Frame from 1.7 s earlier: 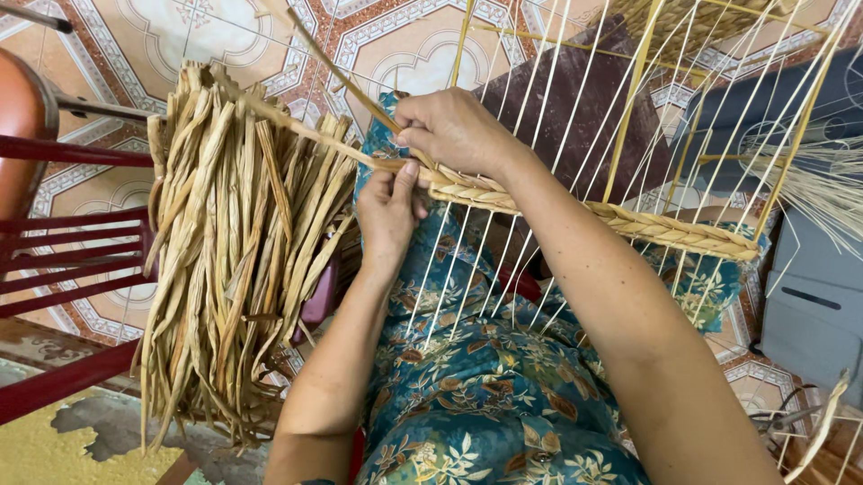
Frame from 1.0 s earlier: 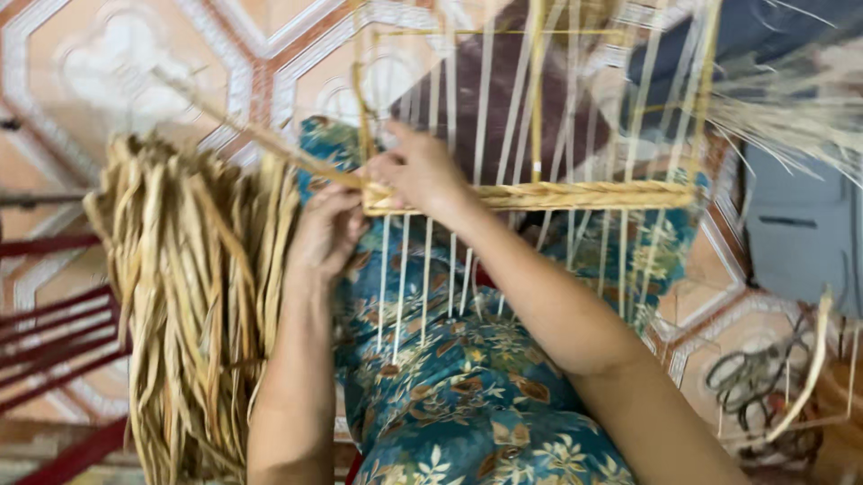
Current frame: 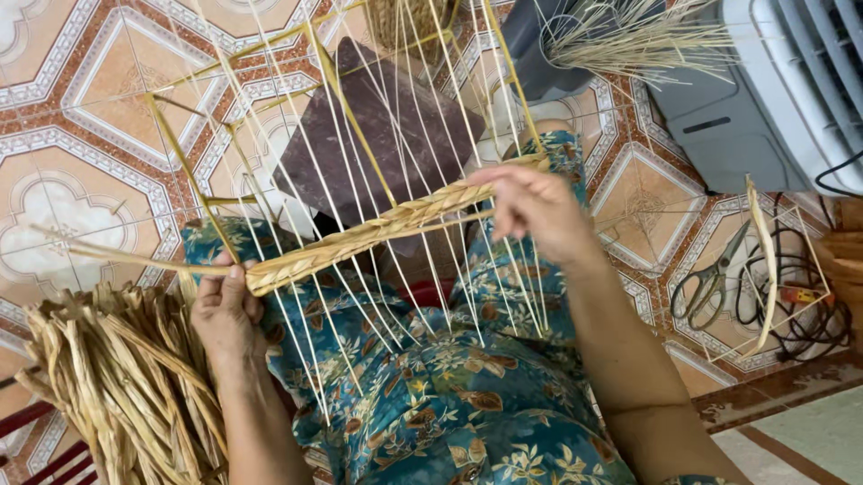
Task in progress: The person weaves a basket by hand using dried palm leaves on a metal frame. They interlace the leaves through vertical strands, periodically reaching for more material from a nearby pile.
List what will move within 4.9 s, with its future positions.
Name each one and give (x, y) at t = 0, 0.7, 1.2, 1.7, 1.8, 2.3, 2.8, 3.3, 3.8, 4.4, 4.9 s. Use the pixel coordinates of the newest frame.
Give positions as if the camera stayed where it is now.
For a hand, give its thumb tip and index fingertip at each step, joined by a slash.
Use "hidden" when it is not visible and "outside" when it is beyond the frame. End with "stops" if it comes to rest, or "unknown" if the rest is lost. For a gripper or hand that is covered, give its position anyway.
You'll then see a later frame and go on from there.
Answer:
thin white strand: hidden (585, 33) (447, 309) (417, 335) (414, 400) (356, 447) (315, 379) (214, 370) (44, 277) (211, 300) (238, 300)
left hand: (235, 270)/(231, 259) (194, 320)/(182, 313) (454, 330)/(450, 285) (254, 407)/(288, 362) (264, 390)/(296, 345) (279, 378)/(299, 332) (220, 375)/(261, 357) (112, 424)/(151, 404) (286, 417)/(310, 392) (231, 310)/(234, 307) (231, 275)/(258, 287)
right hand: (501, 184)/(477, 182) (557, 36)/(550, 28) (439, 363)/(433, 352) (484, 223)/(461, 225) (440, 274)/(421, 284) (366, 393)/(353, 393) (374, 376)/(372, 372) (325, 306)/(321, 304) (159, 225)/(180, 236) (213, 277)/(213, 273) (234, 259)/(235, 251)

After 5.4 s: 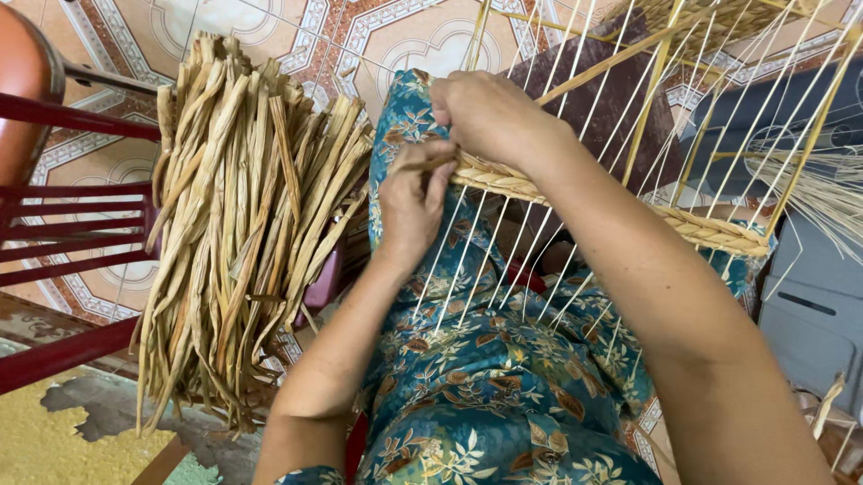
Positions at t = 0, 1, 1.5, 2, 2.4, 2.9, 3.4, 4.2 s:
thin white strand: (425, 189) (420, 217) (419, 216) (416, 217) stops
slender dried palm leaf: hidden hidden hidden hidden hidden (260, 207) (289, 176) (494, 203)
left hand: (449, 162)/(449, 149) (478, 150)/(473, 137) (472, 140)/(469, 148) (484, 158)/(490, 154) (447, 131)/(460, 117) (288, 159)/(271, 159) (299, 143)/(303, 140) (316, 212)/(312, 208)
right hand: (459, 134)/(452, 120) (510, 151)/(498, 148) (526, 132)/(520, 136) (510, 160)/(529, 154) (515, 181)/(525, 172) (543, 278)/(536, 261) (475, 192)/(465, 147) (786, 130)/(757, 121)

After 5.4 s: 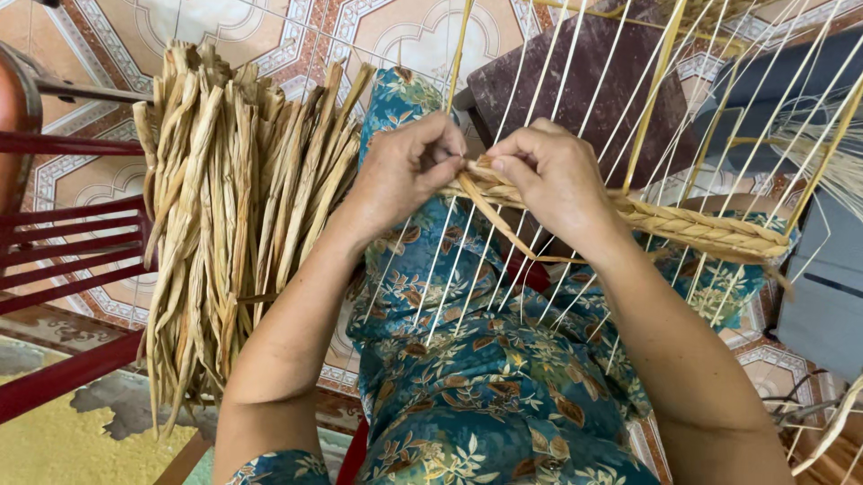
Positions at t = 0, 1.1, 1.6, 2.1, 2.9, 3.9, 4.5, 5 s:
slender dried palm leaf: (614, 222) (623, 198) (618, 91) (628, 213) (627, 226) (650, 94) (622, 213) (626, 210)
left hand: (458, 164)/(455, 158) (483, 164)/(488, 160) (479, 162)/(482, 161) (495, 166)/(502, 169) (492, 156)/(497, 160) (500, 153)/(499, 159) (515, 114)/(515, 134) (522, 153)/(516, 130)
right hand: (495, 161)/(495, 159) (529, 170)/(531, 180) (521, 120)/(512, 119) (547, 181)/(554, 162) (561, 219)/(557, 205) (591, 133)/(575, 135) (589, 201)/(600, 209) (532, 226)/(556, 169)

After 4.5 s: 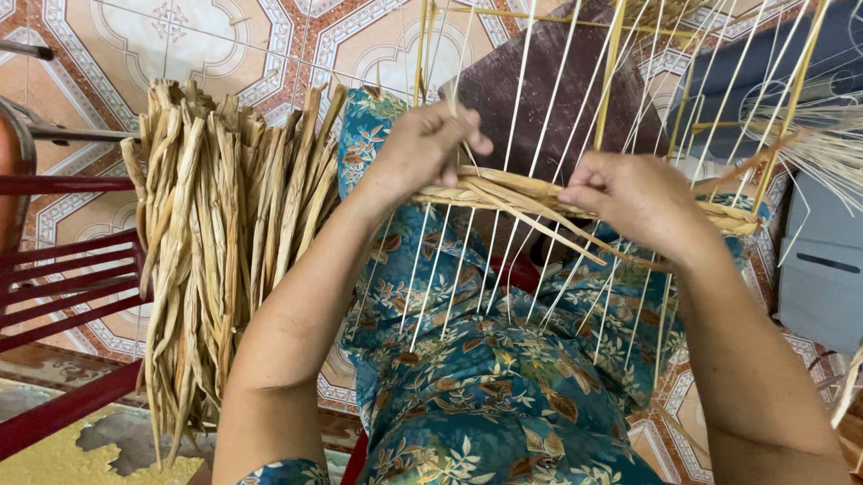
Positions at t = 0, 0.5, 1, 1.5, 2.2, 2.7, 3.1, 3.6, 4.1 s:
slender dried palm leaf: (593, 205) (597, 201) (603, 192) (592, 104) (604, 194) (610, 200) (684, 183) (642, 105) (673, 128)
left hand: (477, 119)/(482, 138) (489, 155)/(481, 134) (496, 177)/(500, 178) (488, 166)/(482, 160) (509, 175)/(517, 167) (503, 149)/(494, 135) (521, 181)/(516, 185) (515, 170)/(514, 171) (527, 172)/(520, 176)
right hand: (562, 196)/(574, 203) (508, 225)/(526, 167) (528, 176)/(518, 176) (529, 168)/(526, 149) (528, 188)/(547, 167) (535, 218)/(548, 196) (593, 169)/(570, 166) (550, 133)/(541, 134) (591, 137)/(580, 120)

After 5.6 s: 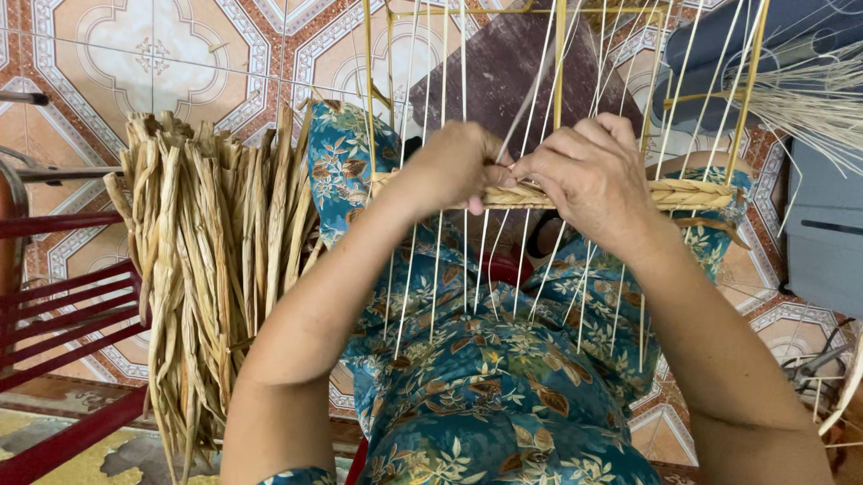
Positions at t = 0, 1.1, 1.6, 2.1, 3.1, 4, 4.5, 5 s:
metal basket frame with white strands and woven band: (556, 141) (555, 141) (546, 136) (540, 128) stops
slender dried palm leaf: (607, 199) (608, 196) (598, 199) (561, 235) (592, 266) (557, 217) (542, 197) (561, 186)
thick dried palm leaf: hidden hidden hidden (251, 285) (342, 261) (286, 210) hidden hidden
left hand: (512, 178)/(508, 178) (516, 168)/(528, 164) (402, 142)/(418, 108) (280, 244)/(265, 243) (343, 280)/(332, 254) (373, 288)/(364, 236) unknown
right hand: (521, 170)/(519, 171) (531, 175)/(544, 153) (557, 191)/(552, 177) (592, 254)/(586, 245) (467, 198)/(448, 177) (586, 159)/(574, 189) (556, 197)/(541, 195) (580, 195)/(569, 195)

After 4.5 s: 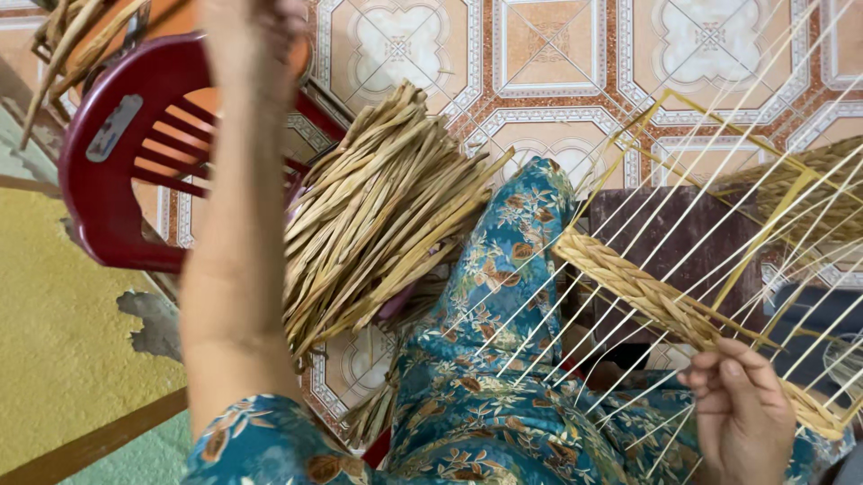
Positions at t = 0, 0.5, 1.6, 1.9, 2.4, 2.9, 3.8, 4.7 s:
metal basket frame with white strands and woven band: (728, 276) (728, 276) (728, 276) (728, 276) (728, 276) (728, 276) (728, 276) (736, 317)
slender dried palm leaf: (721, 353) (733, 356) (779, 438) (779, 438) (779, 438) (779, 438) (800, 453) (786, 438)
long flat dried palm leaf: hidden hidden (480, 276) (564, 357) outside outside outside outside
right hand: (732, 362)/(719, 351) (748, 374)/(736, 367) (658, 358)/(643, 330) (716, 342)/(701, 313) outside (804, 462)/(825, 436) (744, 372)/(758, 366) (739, 353)/(737, 354)

